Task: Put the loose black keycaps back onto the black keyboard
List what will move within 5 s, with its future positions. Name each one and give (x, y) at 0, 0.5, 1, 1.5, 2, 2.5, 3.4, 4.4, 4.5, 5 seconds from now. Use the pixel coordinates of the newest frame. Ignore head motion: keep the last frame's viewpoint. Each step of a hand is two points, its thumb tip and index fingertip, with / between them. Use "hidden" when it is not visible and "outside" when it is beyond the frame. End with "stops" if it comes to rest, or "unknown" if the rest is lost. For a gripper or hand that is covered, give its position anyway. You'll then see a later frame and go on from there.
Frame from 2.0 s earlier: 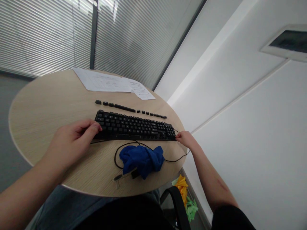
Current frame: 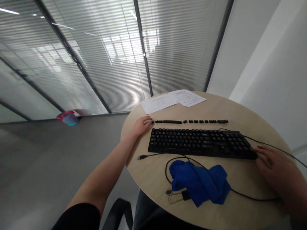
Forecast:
small black keycap: (153, 122) (152, 121) (146, 126) (150, 149) stops
left hand: (150, 122)/(152, 120) (152, 123)/(153, 119) (146, 128)/(147, 127) (151, 150)/(153, 148) (151, 148)/(154, 147) (150, 148)/(152, 146) (151, 148)/(153, 147) stops
right hand: (257, 157)/(252, 150) (259, 157)/(253, 151) (260, 157)/(254, 152) (260, 156)/(256, 151) stops

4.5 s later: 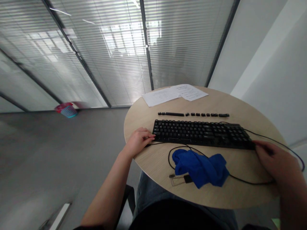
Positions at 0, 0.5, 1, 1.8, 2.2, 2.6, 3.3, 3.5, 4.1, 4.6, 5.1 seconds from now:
small black keycap: (160, 114) (160, 114) (160, 114) (160, 114) (160, 114) (158, 113) (155, 117) (160, 135) (158, 138) stops
left hand: (154, 138)/(155, 139) (154, 138)/(155, 139) (154, 139)/(155, 141) (153, 138)/(155, 140) (149, 121)/(150, 123) (158, 112)/(158, 110) (155, 117)/(155, 117) (159, 136)/(159, 136) (158, 138)/(160, 138) stops

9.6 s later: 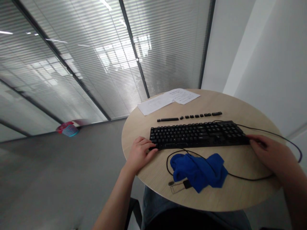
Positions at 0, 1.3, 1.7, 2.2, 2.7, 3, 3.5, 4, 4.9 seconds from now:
small black keycap: (159, 120) (160, 120) (159, 123) (158, 122) (154, 121) (153, 119) (154, 119) (161, 144) (161, 144)
left hand: (157, 149)/(156, 147) (160, 119)/(158, 118) (159, 121)/(159, 120) (157, 124)/(159, 122) (154, 119)/(154, 120) (155, 121)/(155, 119) (154, 122)/(154, 120) (162, 146)/(163, 144) (162, 145)/(161, 145)

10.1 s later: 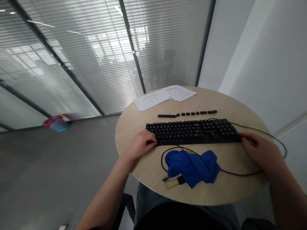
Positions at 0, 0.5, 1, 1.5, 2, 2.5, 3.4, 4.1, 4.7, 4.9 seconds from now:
small black keycap: (155, 142) (156, 140) (153, 136) (153, 136) (156, 141) (156, 141) (155, 142) stops
left hand: (156, 143)/(156, 144) (156, 142)/(157, 142) (152, 137)/(152, 135) (152, 137)/(152, 135) (157, 143)/(158, 142) (158, 143)/(158, 144) (156, 141)/(156, 144) (154, 144)/(157, 143) (157, 118)/(158, 119) (161, 115)/(162, 113)

